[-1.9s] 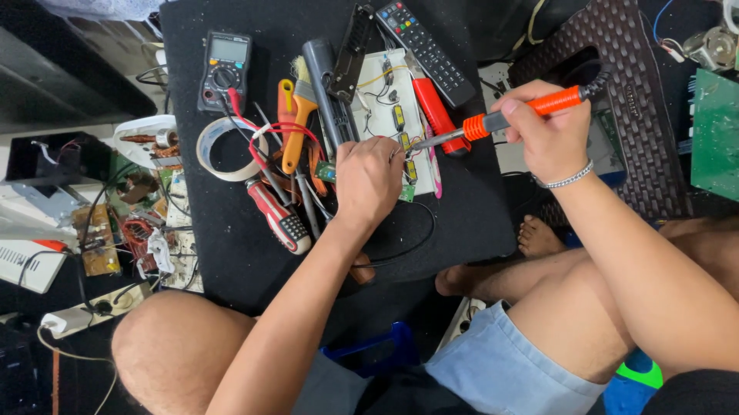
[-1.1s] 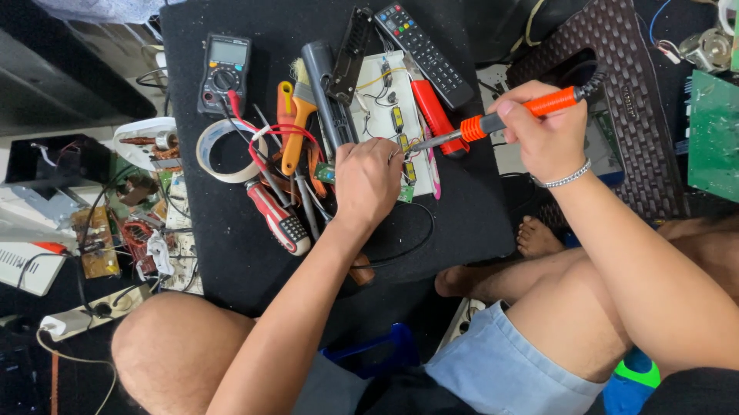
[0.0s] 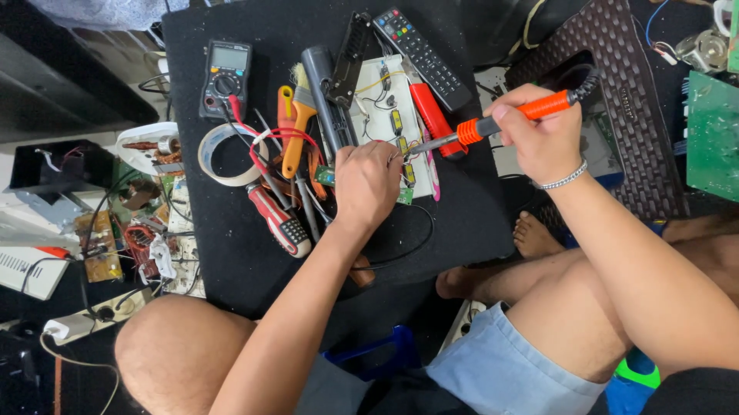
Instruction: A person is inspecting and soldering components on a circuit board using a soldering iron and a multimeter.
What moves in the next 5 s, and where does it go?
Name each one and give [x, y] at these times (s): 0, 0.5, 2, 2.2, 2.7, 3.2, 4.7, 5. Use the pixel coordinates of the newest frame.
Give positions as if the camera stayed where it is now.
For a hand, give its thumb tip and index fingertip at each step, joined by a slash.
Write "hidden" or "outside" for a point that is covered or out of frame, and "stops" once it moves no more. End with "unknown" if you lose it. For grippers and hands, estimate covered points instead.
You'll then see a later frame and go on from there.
orange soldering iron: [487, 126] [487, 126] [498, 117] [500, 115] [506, 111] [538, 88] [590, 86] [584, 83]
left hand: [401, 159]/[397, 159] [400, 160]/[397, 160] [400, 159]/[397, 159] [400, 159]/[397, 159] [401, 158]/[396, 157] [395, 137]/[385, 138] [390, 128]/[393, 123] [394, 136]/[394, 130]
right hand: [498, 107]/[493, 113] [495, 108]/[490, 112] [508, 98]/[501, 101] [511, 97]/[504, 100] [519, 93]/[510, 95] [551, 71]/[542, 73] [613, 63]/[597, 72] [611, 62]/[594, 69]

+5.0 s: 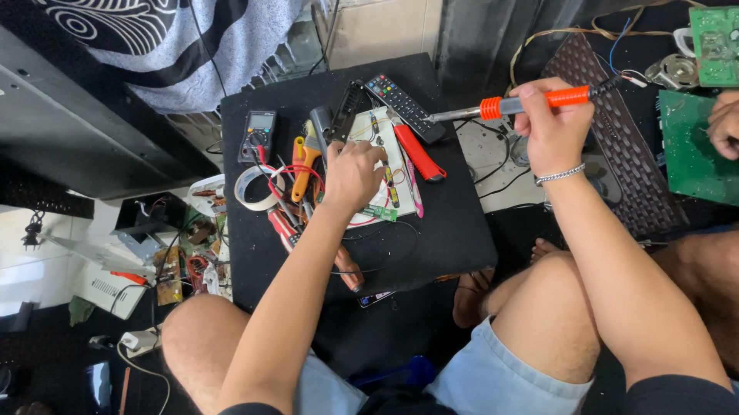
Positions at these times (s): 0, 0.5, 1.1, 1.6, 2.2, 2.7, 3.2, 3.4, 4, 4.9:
right hand: [523, 87]/[513, 95] [522, 88]/[513, 94] [524, 85]/[514, 92] [522, 84]/[512, 91] [522, 83]/[512, 89] [524, 83]/[513, 90] [524, 82]/[513, 90] [524, 82]/[513, 89] [531, 79]/[518, 88] [540, 78]/[528, 86]

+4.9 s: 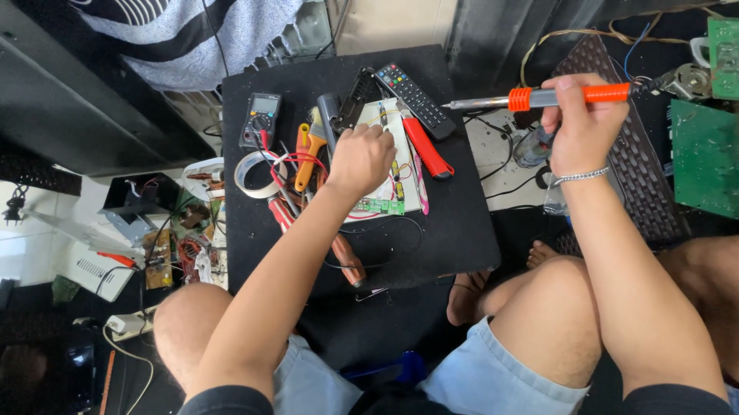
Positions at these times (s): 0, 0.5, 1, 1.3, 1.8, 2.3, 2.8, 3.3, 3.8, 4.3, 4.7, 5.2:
orange soldering iron: [538, 98] [539, 99] [537, 97] [525, 87] [520, 81] [512, 79] [497, 68] [510, 65] [429, 93] [401, 122] [400, 115] [442, 97]
thin silver solder wire: hidden hidden hidden hidden hidden hidden hidden hidden [385, 153] [380, 180] [378, 186] [371, 144]
left hand: [394, 148]/[382, 153] [387, 156]/[385, 164] [368, 151]/[362, 133] [325, 190]/[323, 192] [323, 156]/[339, 145] [275, 170]/[267, 173] [382, 120]/[382, 107] [375, 69]/[376, 68] [387, 139]/[372, 112] [389, 150]/[375, 142] [389, 147]/[381, 143] [367, 152]/[371, 155]
right hand: [564, 78]/[549, 86] [564, 78]/[549, 87] [558, 77]/[546, 86] [540, 78]/[534, 74] [528, 83]/[529, 66] [518, 84]/[519, 67] [501, 76]/[501, 58] [515, 73]/[514, 52] [416, 125]/[426, 92] [400, 149]/[404, 123] [399, 142]/[403, 118] [443, 109]/[440, 98]

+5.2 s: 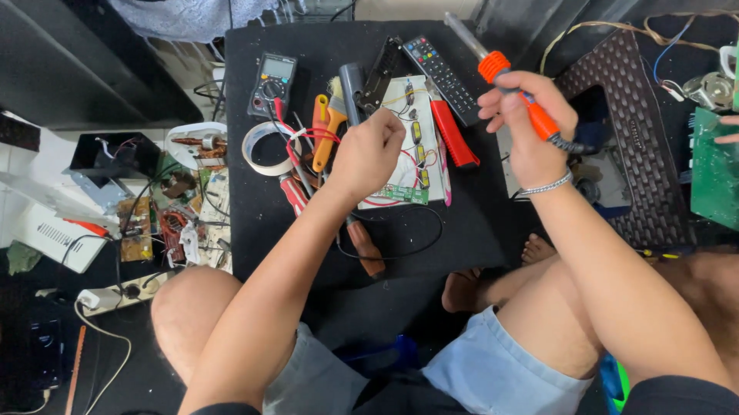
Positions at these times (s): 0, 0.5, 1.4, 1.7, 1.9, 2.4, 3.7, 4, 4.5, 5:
orange soldering iron: [506, 81] [559, 84] [573, 87] [575, 86] [573, 87] [576, 89] [576, 89] [575, 90] [515, 101] [454, 120]
thin silver solder wire: [404, 124] [426, 128] [424, 130] hidden hidden hidden hidden hidden [425, 141] [432, 149]
left hand: [399, 133]/[402, 137] [398, 142]/[405, 148] [421, 134]/[409, 143] [410, 144]/[408, 145] [411, 145]/[411, 146] [412, 144]/[410, 145] [417, 145]/[415, 146] [406, 144]/[404, 162] [428, 146]/[419, 144] [426, 149]/[426, 153]
right hand: [507, 95]/[500, 82] [561, 93]/[553, 83] [577, 96]/[568, 85] [578, 96]/[569, 84] [576, 98]/[567, 86] [579, 98]/[568, 87] [578, 100]/[569, 87] [577, 100]/[569, 86] [503, 122]/[502, 104] [448, 137]/[441, 125]

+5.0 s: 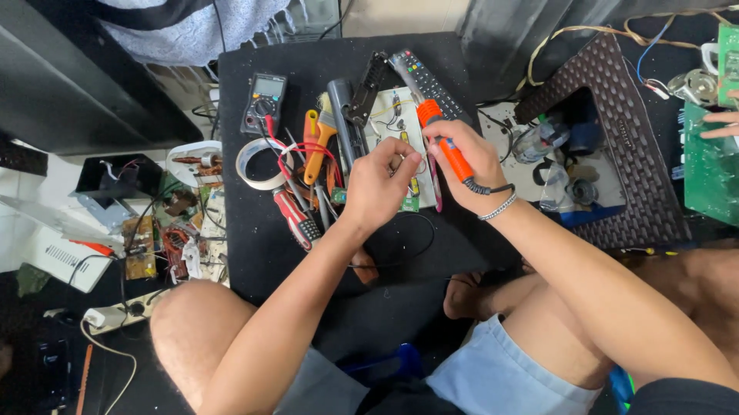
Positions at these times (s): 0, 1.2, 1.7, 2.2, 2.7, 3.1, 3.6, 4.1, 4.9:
orange soldering iron: [436, 124] [487, 146] [488, 147] [485, 151] [481, 162] stops
thin silver solder wire: [418, 153] [397, 154] [398, 155] stops
left hand: [412, 154]/[412, 158] [391, 160]/[383, 164] [392, 161]/[384, 165] [394, 162]/[387, 167] [396, 161]/[388, 165] [397, 161]/[391, 163] [393, 157]/[389, 157] [398, 159]/[393, 160] [399, 158]/[394, 158]
right hand: [433, 142]/[425, 130] [498, 133]/[485, 136] [499, 135]/[485, 137] [494, 143]/[481, 144] [489, 158]/[478, 156] stops

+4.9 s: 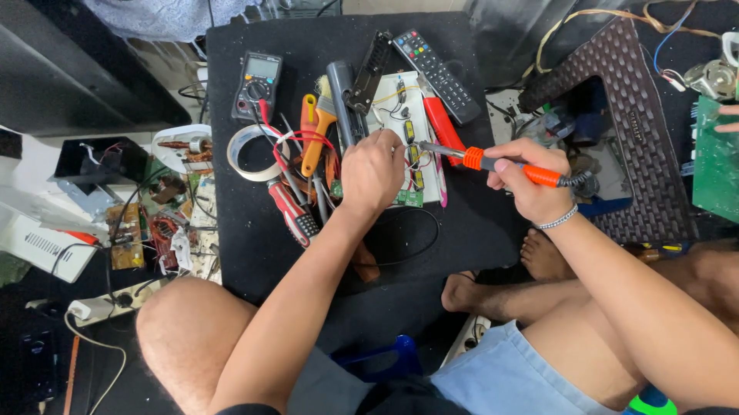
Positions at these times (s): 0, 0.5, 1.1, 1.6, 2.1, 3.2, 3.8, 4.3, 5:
orange soldering iron: [490, 163] [487, 160] [490, 156] [495, 156] [494, 157] [495, 158] [507, 131] [498, 109] [517, 117]
thin silver solder wire: [406, 146] [405, 146] [406, 146] [407, 144] [408, 146] [410, 147] hidden hidden [426, 218]
left hand: [402, 151]/[396, 150] [401, 150]/[395, 151] [397, 148]/[395, 149] [399, 149]/[398, 147] [402, 150]/[398, 148] [403, 148]/[398, 147] [392, 127]/[389, 132] [454, 213]/[455, 209] [402, 170]/[396, 170]
right hand: [498, 159]/[489, 154] [496, 156]/[487, 152] [500, 148]/[488, 147] [505, 150]/[493, 148] [504, 150]/[491, 148] [504, 151]/[492, 151] [524, 126]/[508, 121] [513, 110]/[498, 98] [530, 117]/[517, 108]

